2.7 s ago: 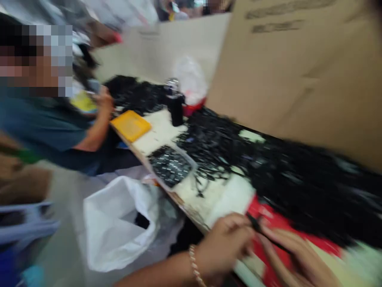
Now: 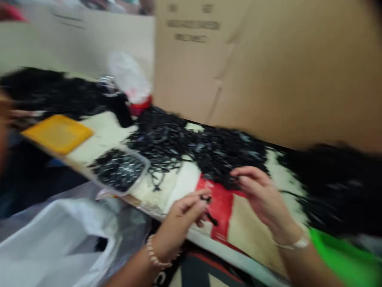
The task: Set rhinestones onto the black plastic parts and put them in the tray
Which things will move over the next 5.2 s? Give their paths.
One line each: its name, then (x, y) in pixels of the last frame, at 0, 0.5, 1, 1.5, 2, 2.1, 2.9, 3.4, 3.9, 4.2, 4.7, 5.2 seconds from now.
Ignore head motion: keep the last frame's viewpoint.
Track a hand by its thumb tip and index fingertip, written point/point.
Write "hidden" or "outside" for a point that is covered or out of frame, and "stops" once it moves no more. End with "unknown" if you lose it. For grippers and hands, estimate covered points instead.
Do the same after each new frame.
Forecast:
black plastic cross-shaped part: (208, 210) (255, 240) (269, 267) (258, 247) (258, 250) (260, 252) (257, 246) (256, 247) (254, 245) (256, 248) (264, 257) (269, 264)
left hand: (212, 204)/(212, 217) (254, 245)/(246, 259) (269, 258)/(257, 248) (268, 252)/(254, 258) (266, 254)/(258, 262) (268, 256)/(261, 265) (270, 255)/(253, 261) (271, 256)/(252, 262) (268, 253)/(252, 261) (268, 256)/(254, 264) (287, 277)/(264, 276) (286, 282)/(264, 275)
right hand: (243, 183)/(239, 180) (273, 236)/(264, 209) (302, 272)/(288, 259) (272, 246)/(255, 228) (273, 243)/(265, 232) (274, 244)/(264, 232) (269, 245)/(258, 225) (267, 240)/(251, 223) (262, 238)/(248, 220) (266, 242)/(253, 224) (272, 250)/(258, 227) (279, 262)/(266, 237)

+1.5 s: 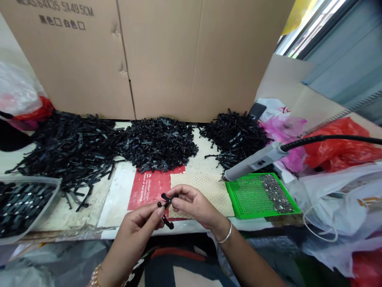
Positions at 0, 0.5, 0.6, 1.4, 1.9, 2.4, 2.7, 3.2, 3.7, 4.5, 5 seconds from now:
black plastic cross-shaped part: (166, 209) (166, 211) (167, 212) (168, 208) (168, 210) (168, 209) (168, 210) (167, 214) (171, 218) (184, 214) (215, 190)
grey corded electric screwdriver: (254, 162) (254, 162) (254, 162) (254, 162) (254, 162) (254, 162) (254, 162) (254, 162) (254, 162) (254, 162) (282, 160)
left hand: (167, 209)/(167, 219) (167, 211)/(173, 220) (168, 212)/(175, 221) (174, 210)/(174, 222) (174, 210)/(172, 223) (172, 209)/(172, 222) (172, 211)/(173, 224) (175, 219)/(174, 228) (175, 224)/(173, 228) (190, 220)/(183, 212) (221, 191)/(215, 190)
right hand: (173, 202)/(168, 195) (172, 199)/(171, 194) (172, 200)/(171, 195) (171, 203)/(171, 191) (169, 200)/(169, 192) (168, 200)/(169, 191) (168, 202)/(169, 192) (168, 205)/(169, 192) (172, 211)/(175, 197) (191, 226)/(189, 220) (263, 164)/(269, 155)

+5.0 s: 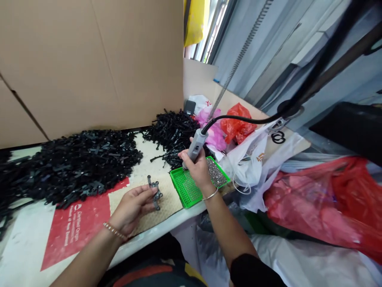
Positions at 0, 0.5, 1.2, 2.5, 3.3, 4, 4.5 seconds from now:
black plastic cross-shaped part: (155, 193) (163, 193) stops
grey corded electric screwdriver: (196, 147) (202, 155) (202, 155) (202, 155) (200, 156) (187, 153) (186, 154)
left hand: (160, 192)/(155, 193) (166, 192)/(164, 192) (169, 191)/(165, 191) stops
right hand: (184, 154)/(191, 145) (190, 157)/(191, 155) (190, 158)/(190, 156) (190, 159)/(191, 157) (188, 159)/(189, 157) (175, 158)/(173, 154) (173, 159)/(173, 155)

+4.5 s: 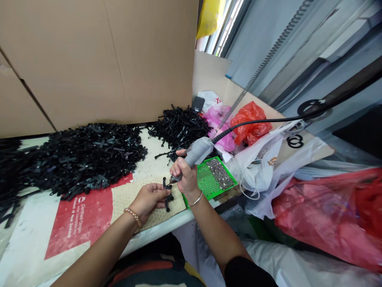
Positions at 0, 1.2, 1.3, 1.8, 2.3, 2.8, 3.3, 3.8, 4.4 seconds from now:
grey corded electric screwdriver: (195, 155) (208, 154) (221, 152) (214, 158) (211, 157) (213, 163) (196, 167) (197, 168) (194, 171)
right hand: (179, 159)/(179, 154) (188, 157)/(188, 152) (201, 154)/(201, 150) (198, 157)/(199, 155) (195, 159)/(196, 157) (197, 163)/(194, 157) (179, 170)/(178, 167) (179, 171)/(178, 166) (172, 177)/(173, 170)

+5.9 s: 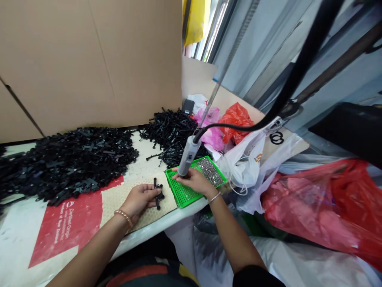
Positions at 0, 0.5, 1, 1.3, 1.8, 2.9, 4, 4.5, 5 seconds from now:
grey corded electric screwdriver: (188, 155) (188, 155) (188, 155) (188, 155) (190, 150) (187, 155) (194, 161) (185, 162) (184, 163)
right hand: (176, 179)/(171, 171) (185, 174)/(176, 169) (183, 188)/(175, 187) (183, 186)/(176, 181) (178, 166)/(190, 148) (173, 158)/(173, 155) (175, 166)/(174, 154) (164, 170)/(165, 165) (164, 171)/(165, 165)

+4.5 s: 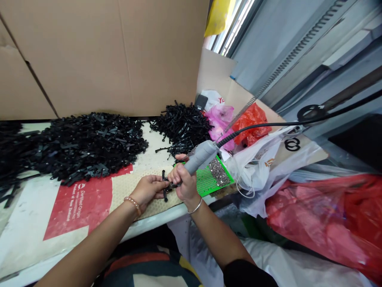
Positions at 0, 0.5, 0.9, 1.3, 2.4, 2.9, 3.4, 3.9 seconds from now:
grey corded electric screwdriver: (198, 159) (197, 159) (196, 160) (194, 163) (214, 149) (213, 149) (204, 151) (199, 148)
right hand: (179, 164)/(178, 159) (178, 165)/(178, 159) (177, 166)/(177, 160) (172, 169)/(173, 164) (198, 151)/(195, 148) (196, 152)/(194, 150) (193, 153)/(196, 148) (187, 148)/(182, 144)

